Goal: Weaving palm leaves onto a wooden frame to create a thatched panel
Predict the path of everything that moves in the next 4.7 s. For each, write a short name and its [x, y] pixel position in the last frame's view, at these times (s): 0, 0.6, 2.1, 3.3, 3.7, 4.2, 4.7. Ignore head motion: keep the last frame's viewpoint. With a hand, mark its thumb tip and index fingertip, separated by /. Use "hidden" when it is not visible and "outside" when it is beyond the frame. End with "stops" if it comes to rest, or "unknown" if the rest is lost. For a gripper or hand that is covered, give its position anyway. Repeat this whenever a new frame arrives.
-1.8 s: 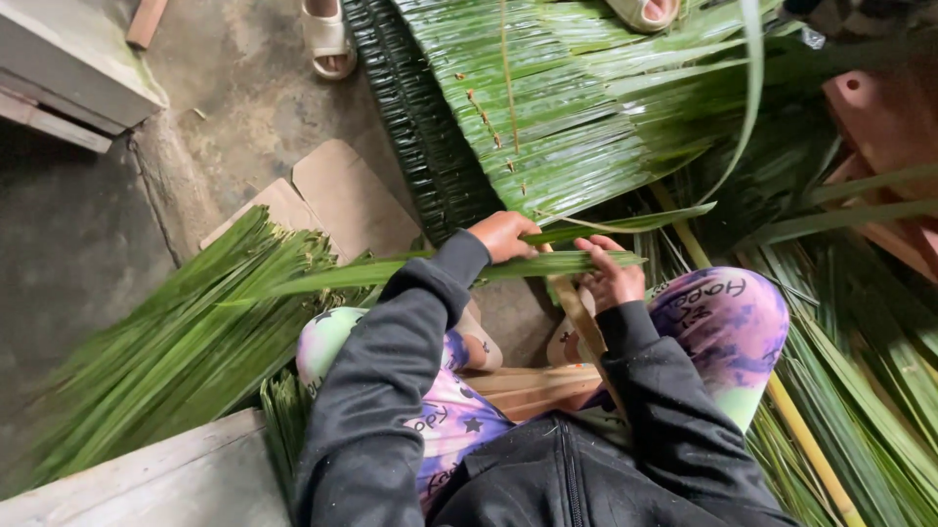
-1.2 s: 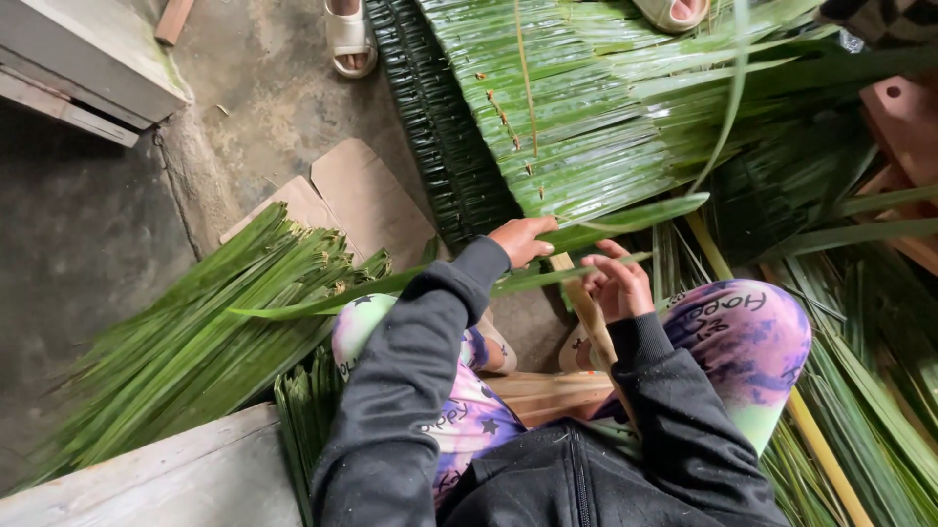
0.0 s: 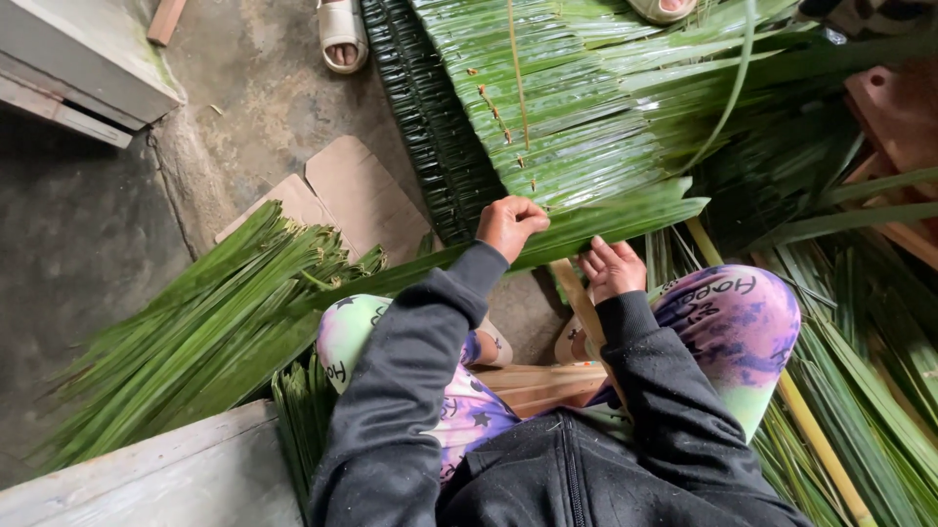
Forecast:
left hand: [548, 225]/[543, 220] [554, 226]/[550, 224] [530, 247]/[526, 234] stops
right hand: [591, 238]/[599, 234] [579, 240]/[586, 238] [611, 212]/[623, 222] [577, 217]/[590, 228] [567, 221]/[580, 235] stops

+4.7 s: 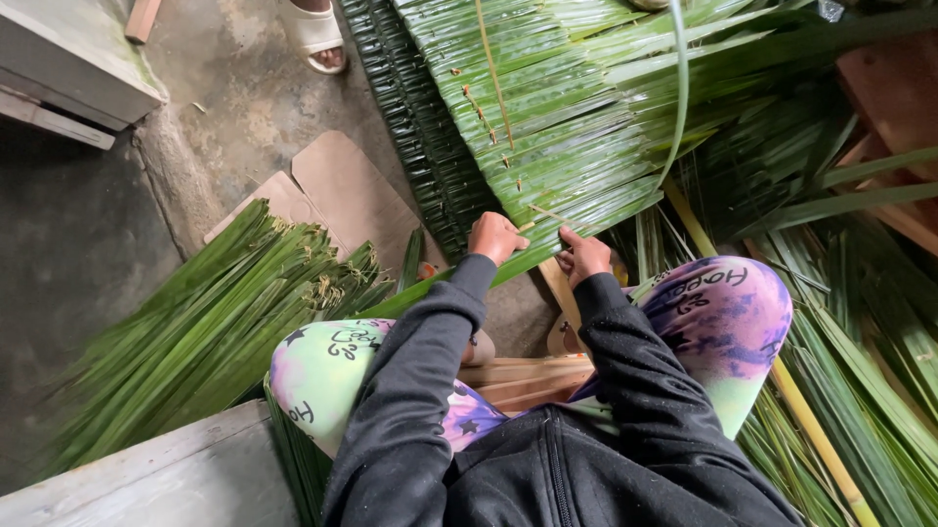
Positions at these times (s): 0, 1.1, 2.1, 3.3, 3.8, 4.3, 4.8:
long green palm leaf: [536, 249] [536, 252] [551, 238] [581, 222] [580, 229] [587, 224] [583, 238]
left hand: [524, 246]/[518, 239] [524, 247]/[519, 240] [529, 240]/[512, 244] [555, 224]/[539, 220] [550, 231]/[535, 227] [550, 229]/[532, 229] [536, 229]/[539, 233]
right hand: [562, 227]/[577, 239] [561, 228]/[575, 240] [564, 222]/[576, 233] [579, 218]/[595, 219] [614, 174]/[618, 196] [611, 192]/[627, 206] [627, 208]/[633, 234]

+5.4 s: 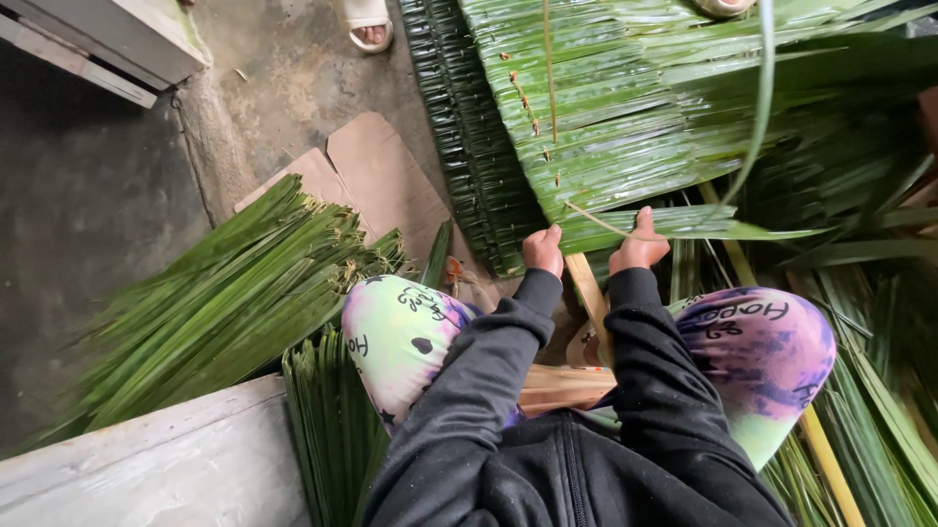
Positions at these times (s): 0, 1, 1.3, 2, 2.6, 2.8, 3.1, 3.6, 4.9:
long thin stitching strip: [764, 102] [787, 103] [802, 125] [689, 135] [765, 108] stops
left hand: [558, 222]/[559, 227] [576, 214]/[571, 202] [569, 203]/[568, 201] [571, 202]/[565, 206] [550, 238]/[550, 244] [546, 238]/[548, 244] [549, 243]/[552, 235] [542, 243]/[548, 252] [550, 227]/[552, 237]
right hand: [649, 197]/[653, 219] [627, 216]/[633, 234] [627, 221]/[628, 238] [626, 216]/[629, 234] [640, 215]/[641, 238] [643, 210]/[648, 234] [648, 210]/[651, 230] [646, 213]/[652, 238] [649, 186]/[647, 203]

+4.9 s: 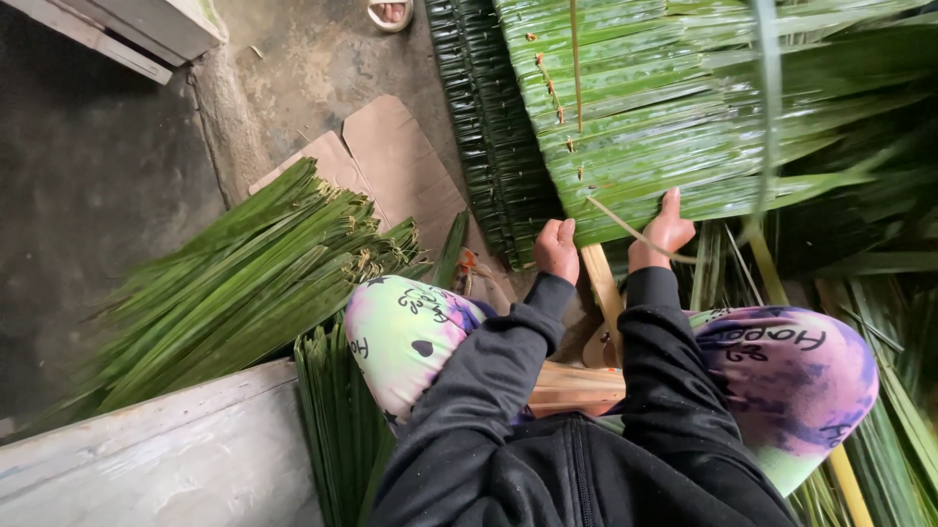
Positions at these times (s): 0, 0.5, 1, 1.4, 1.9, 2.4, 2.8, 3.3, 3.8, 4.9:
long thin stitching strip: [771, 110] [771, 110] [771, 110] [798, 74] [822, 62] [933, 134] [888, 263] [856, 443] [902, 304] [721, 411]
left hand: [570, 221]/[571, 231] [587, 204]/[575, 208] [588, 205]/[577, 206] [569, 144]/[559, 130] [569, 92]/[567, 97] [577, 204]/[572, 202] [583, 211]/[577, 210] [586, 212]/[580, 213] [586, 219]/[581, 216] [558, 207]/[552, 209]
right hand: [676, 182]/[673, 200] [667, 174]/[667, 191] [600, 187]/[613, 205] [599, 195]/[613, 207] [596, 196]/[609, 209] [592, 198]/[609, 212] [596, 199]/[608, 213] stops

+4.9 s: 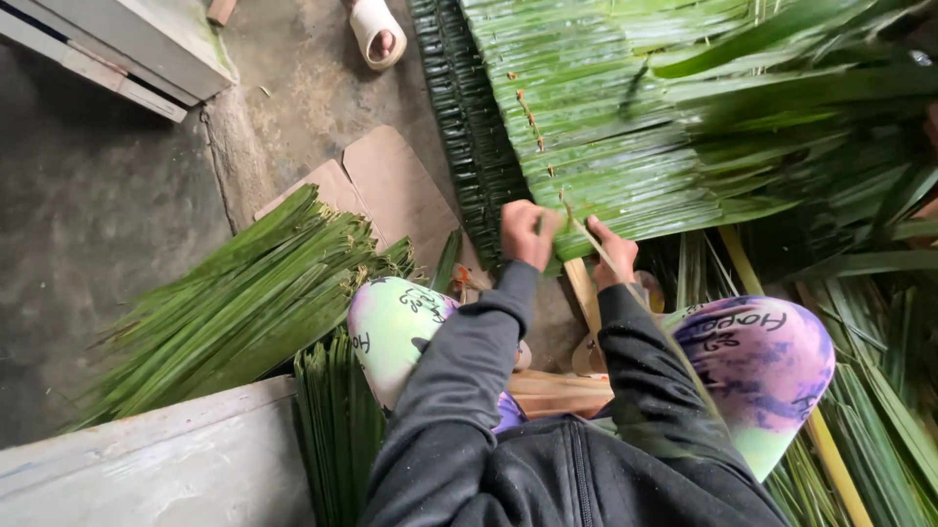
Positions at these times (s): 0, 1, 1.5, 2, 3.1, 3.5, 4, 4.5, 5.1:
long thin stitching strip: [703, 395] [738, 375] [810, 285] [811, 271] [793, 291] [737, 283] [544, 150] [497, 103] [554, 200]
left hand: [548, 215]/[543, 218] [552, 244]/[550, 243] [566, 262]/[564, 261] [564, 257]/[567, 254] [557, 247]/[566, 248] [576, 227]/[572, 227] [585, 206]/[585, 212] outside [560, 164]/[556, 167]

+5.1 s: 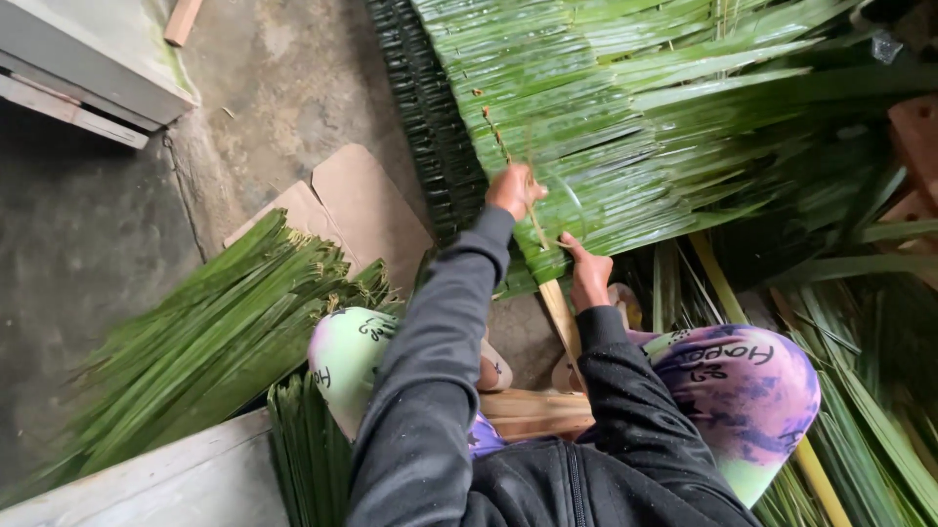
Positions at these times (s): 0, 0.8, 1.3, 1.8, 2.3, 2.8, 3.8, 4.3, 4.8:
thatched palm panel on wooden slat: [572, 139] [567, 131] [574, 132] [575, 143] [571, 144] [620, 118] [556, 155] hidden hidden
long thin stitching strip: [535, 220] [530, 206] [593, 338] [692, 432] [640, 414] [728, 297] hidden hidden hidden
loose green palm leaf: hidden hidden hidden hidden hidden hidden [378, 448] [380, 477] [377, 483]
left hand: [539, 185]/[536, 188] [529, 243]/[533, 233] [669, 384]/[666, 369] [670, 406]/[678, 408] [725, 482]/[722, 480] [560, 409]/[550, 373] [353, 456]/[345, 451] [445, 437]/[401, 424] [413, 445]/[393, 439]
right hand: [561, 233]/[576, 242] [556, 236]/[570, 246] [562, 228]/[575, 236] [567, 238]/[573, 242] [574, 243]/[569, 248] [600, 274]/[599, 287] [572, 272]/[589, 248] [479, 326]/[463, 310] [385, 391]/[350, 361]

